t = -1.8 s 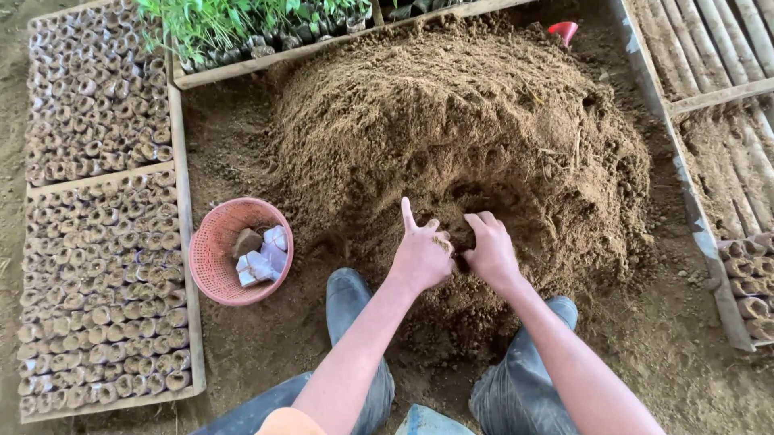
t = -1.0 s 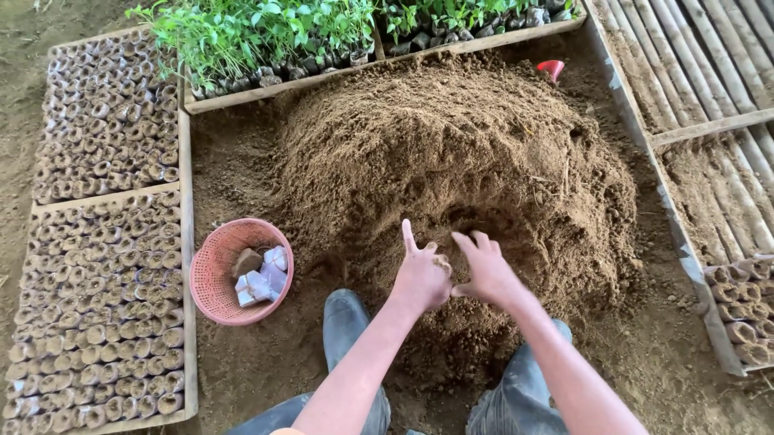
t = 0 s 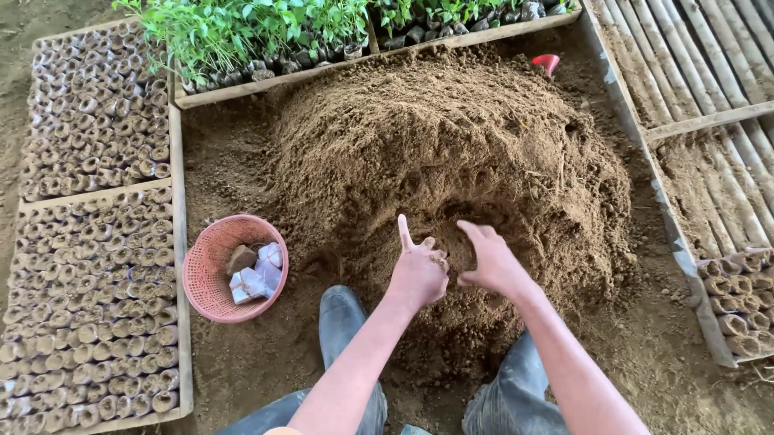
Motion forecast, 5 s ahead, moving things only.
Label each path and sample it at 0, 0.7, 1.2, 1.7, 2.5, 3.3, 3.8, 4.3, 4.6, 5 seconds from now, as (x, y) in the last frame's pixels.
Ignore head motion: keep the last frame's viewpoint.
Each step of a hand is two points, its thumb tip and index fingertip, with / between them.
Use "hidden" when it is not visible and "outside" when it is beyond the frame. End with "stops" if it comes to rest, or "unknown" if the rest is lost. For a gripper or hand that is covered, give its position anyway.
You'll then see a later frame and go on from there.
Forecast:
left hand: (442, 274)/(441, 274) (442, 269)/(445, 266) (440, 274)/(440, 269) (440, 271)/(450, 259) (436, 270)/(441, 263) (438, 272)/(436, 266) (437, 272)/(442, 256) (437, 271)/(436, 263) (437, 271)/(441, 261) (439, 267)/(443, 264)
right hand: (461, 285)/(456, 225) (461, 282)/(428, 242) (457, 279)/(452, 253) (458, 279)/(430, 242) (452, 267)/(442, 236) (461, 270)/(446, 246) (456, 280)/(422, 237) (442, 273)/(439, 249) (451, 265)/(435, 233) (455, 262)/(437, 215)

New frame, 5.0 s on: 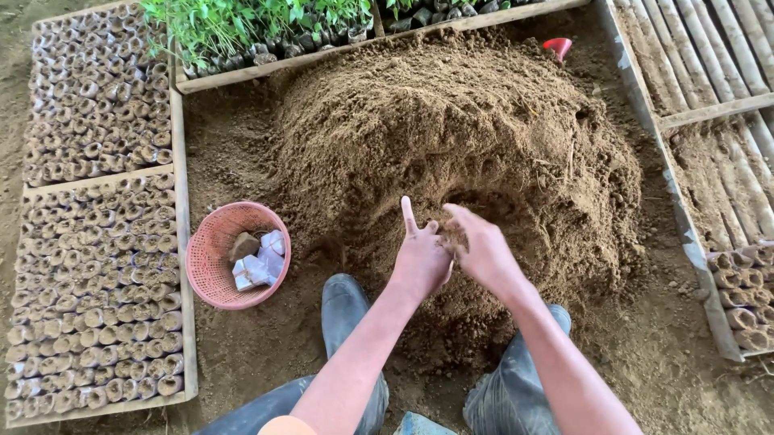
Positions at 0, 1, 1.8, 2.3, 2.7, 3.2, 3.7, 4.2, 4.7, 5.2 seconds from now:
right hand: (460, 251)/(443, 203) (463, 271)/(430, 221) (458, 276)/(428, 225) (461, 266)/(454, 236) (456, 258)/(431, 227) (460, 264)/(455, 229) (457, 248)/(430, 224) (467, 257)/(461, 241) (454, 245)/(439, 224) (468, 242)/(459, 236)

